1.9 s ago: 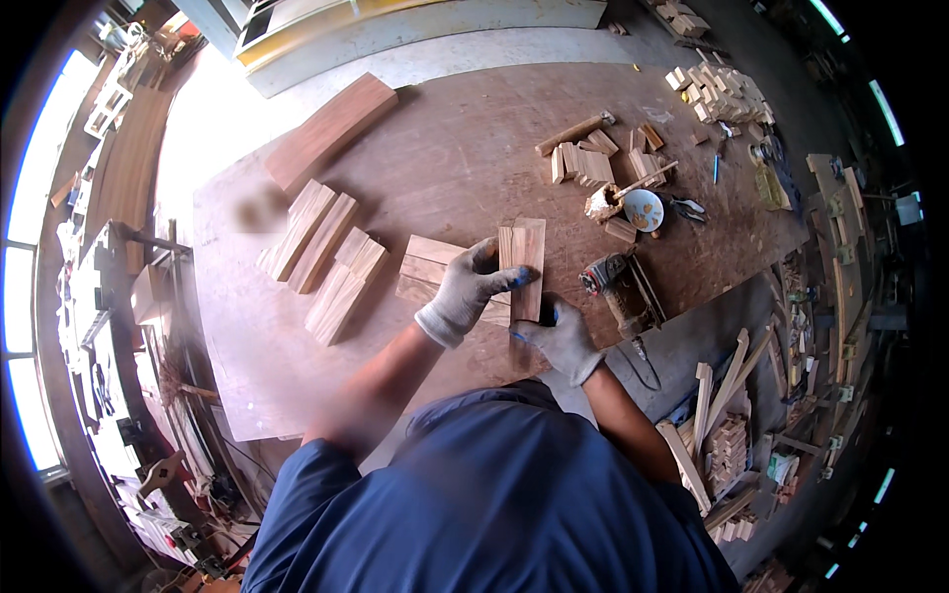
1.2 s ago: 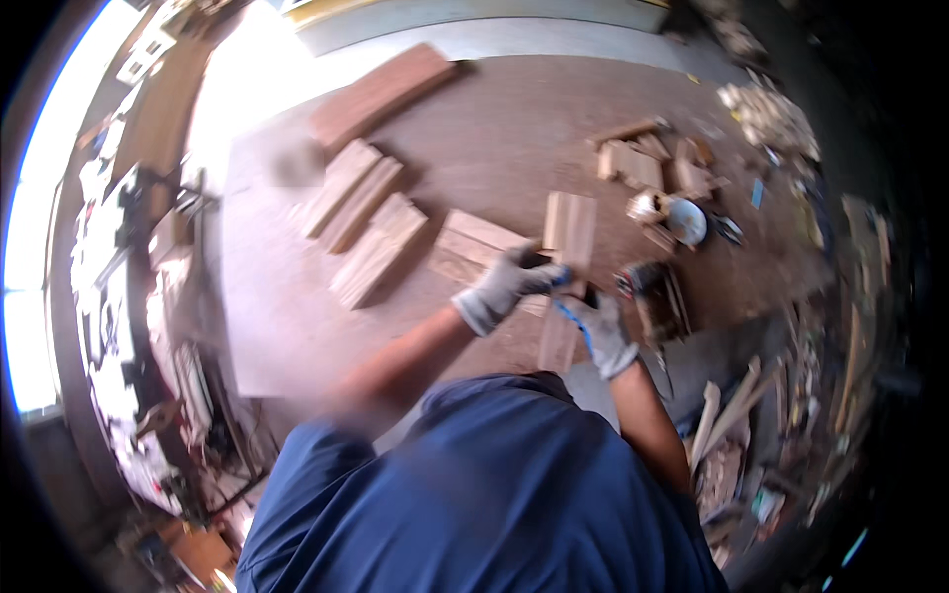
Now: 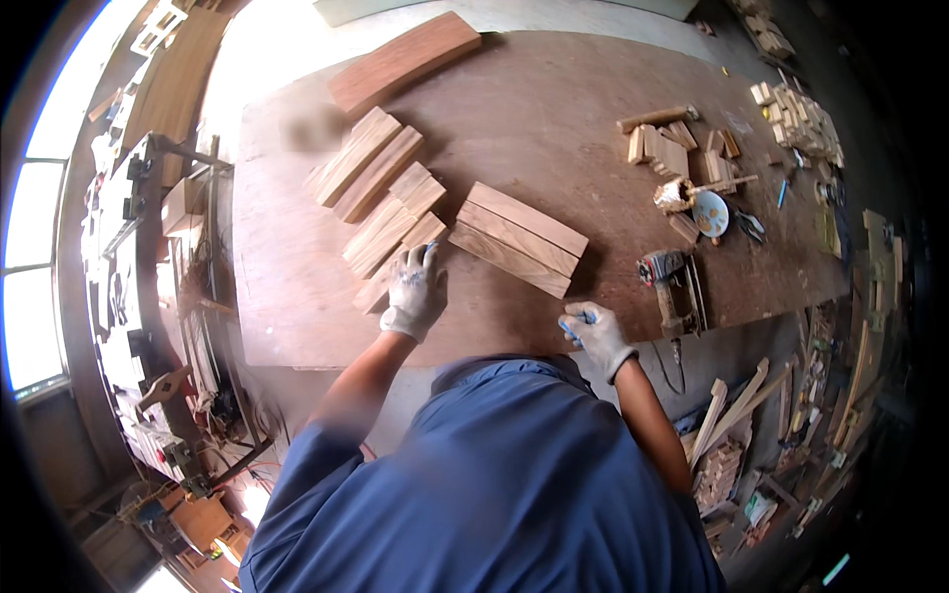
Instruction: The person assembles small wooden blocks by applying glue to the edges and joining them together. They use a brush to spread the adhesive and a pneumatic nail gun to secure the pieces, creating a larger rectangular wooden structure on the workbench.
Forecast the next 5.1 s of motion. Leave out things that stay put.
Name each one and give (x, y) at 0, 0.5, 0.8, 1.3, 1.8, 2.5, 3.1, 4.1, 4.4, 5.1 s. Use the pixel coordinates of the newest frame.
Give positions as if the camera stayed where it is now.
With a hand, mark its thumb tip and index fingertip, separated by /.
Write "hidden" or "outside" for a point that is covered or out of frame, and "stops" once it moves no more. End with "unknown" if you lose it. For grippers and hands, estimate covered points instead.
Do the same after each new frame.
long wooden slat: (509, 261) (525, 267) (552, 255) (532, 242) (584, 244) (599, 230) stops
small wooden block: (636, 145) (636, 145) (636, 145) (636, 145) (636, 145) (636, 145) (634, 166) (637, 213) stops
pneumatic nail gun: (670, 289) (670, 289) (670, 289) (670, 289) (670, 289) (661, 285) (726, 280) (708, 278) stops
left hand: (444, 275)/(434, 244) (476, 252)/(458, 234) (494, 225)/(480, 214) (488, 189)/(476, 188) (536, 200)/(527, 195) (613, 164)/(594, 147) (622, 175)/(626, 178) (622, 201)/(633, 210) (620, 206)/(632, 215) (620, 198)/(632, 207)
right hand: (561, 319)/(565, 310) (554, 314)/(560, 312) (574, 312)/(579, 309) (550, 279)/(556, 271) (591, 283)/(600, 278) (642, 314)/(656, 295) (690, 272)/(696, 268) (694, 181)/(694, 192) (700, 182)/(696, 189) (719, 191)/(713, 195)

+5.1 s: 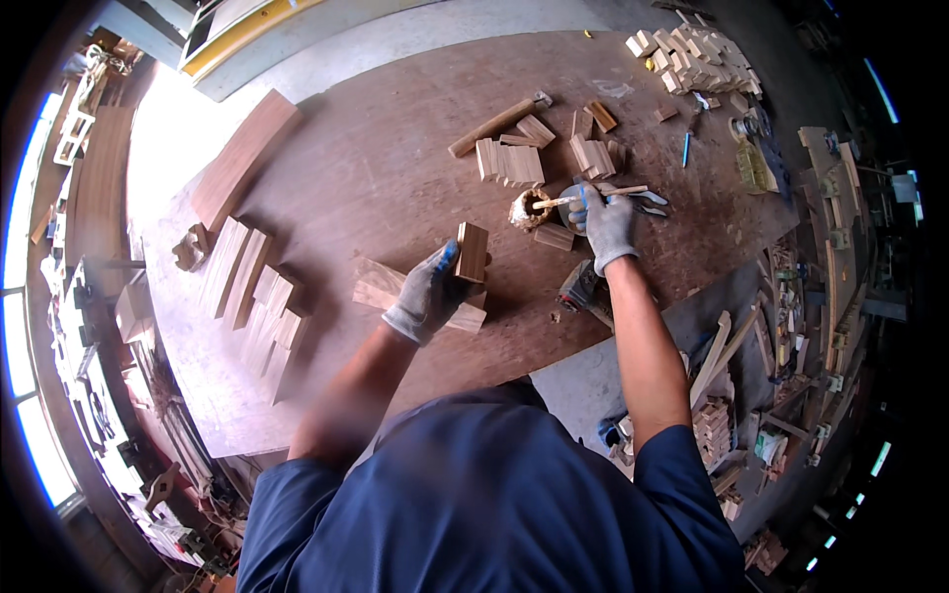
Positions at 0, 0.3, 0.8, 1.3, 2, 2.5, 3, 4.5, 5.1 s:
small wooden block: (472, 252) (467, 251) (484, 239) (488, 245) (481, 234) (478, 240) (474, 240) (464, 231) (457, 225)
long wooden glue brush: (589, 197) (602, 204) (573, 223) (570, 223) (560, 257) (567, 239) (584, 235) (546, 277) (544, 287)
left hand: (449, 244)/(475, 243) (444, 239)/(474, 241) (461, 225)/(492, 230) (463, 230)/(496, 228) (456, 225)/(487, 226) (453, 227)/(486, 225) (447, 228)/(482, 225) (440, 218)/(473, 217) (434, 214)/(467, 213)
right hand: (583, 184)/(577, 190) (618, 188)/(607, 194) (623, 213)/(604, 217) (606, 215)/(589, 214) (588, 247)/(573, 247) (594, 236)/(579, 230) (611, 232)/(595, 226) (564, 281)/(555, 275) (559, 307)/(542, 296)

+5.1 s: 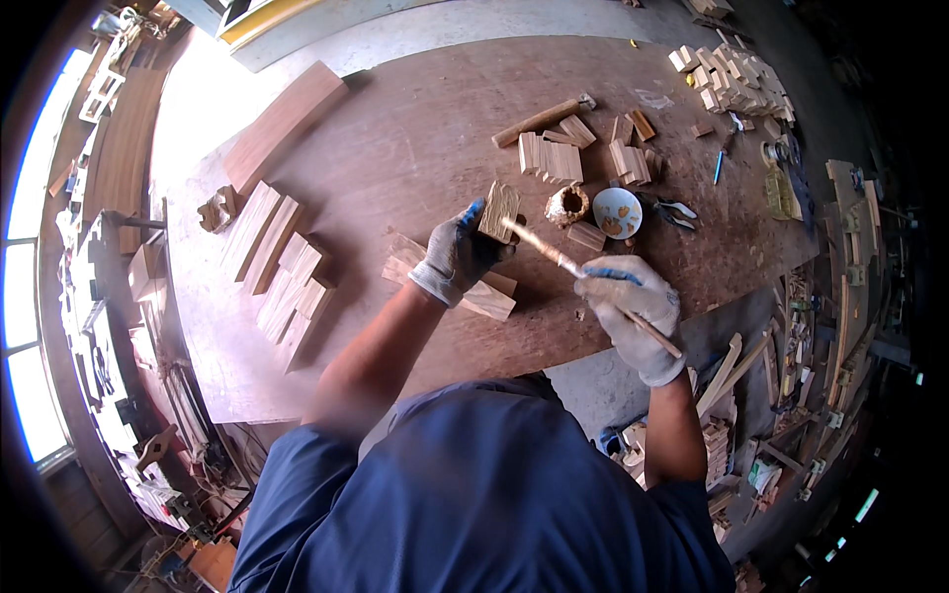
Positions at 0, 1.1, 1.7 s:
small wooden block: (500, 212) (483, 243) (500, 291)
long wooden glue brush: (587, 277) (622, 196) (618, 184)
left hand: (478, 198)/(509, 202) (474, 236)/(486, 228) (481, 306)/(503, 285)
right hand: (596, 299)/(583, 287) (615, 192)/(617, 197) (563, 325)/(575, 302)

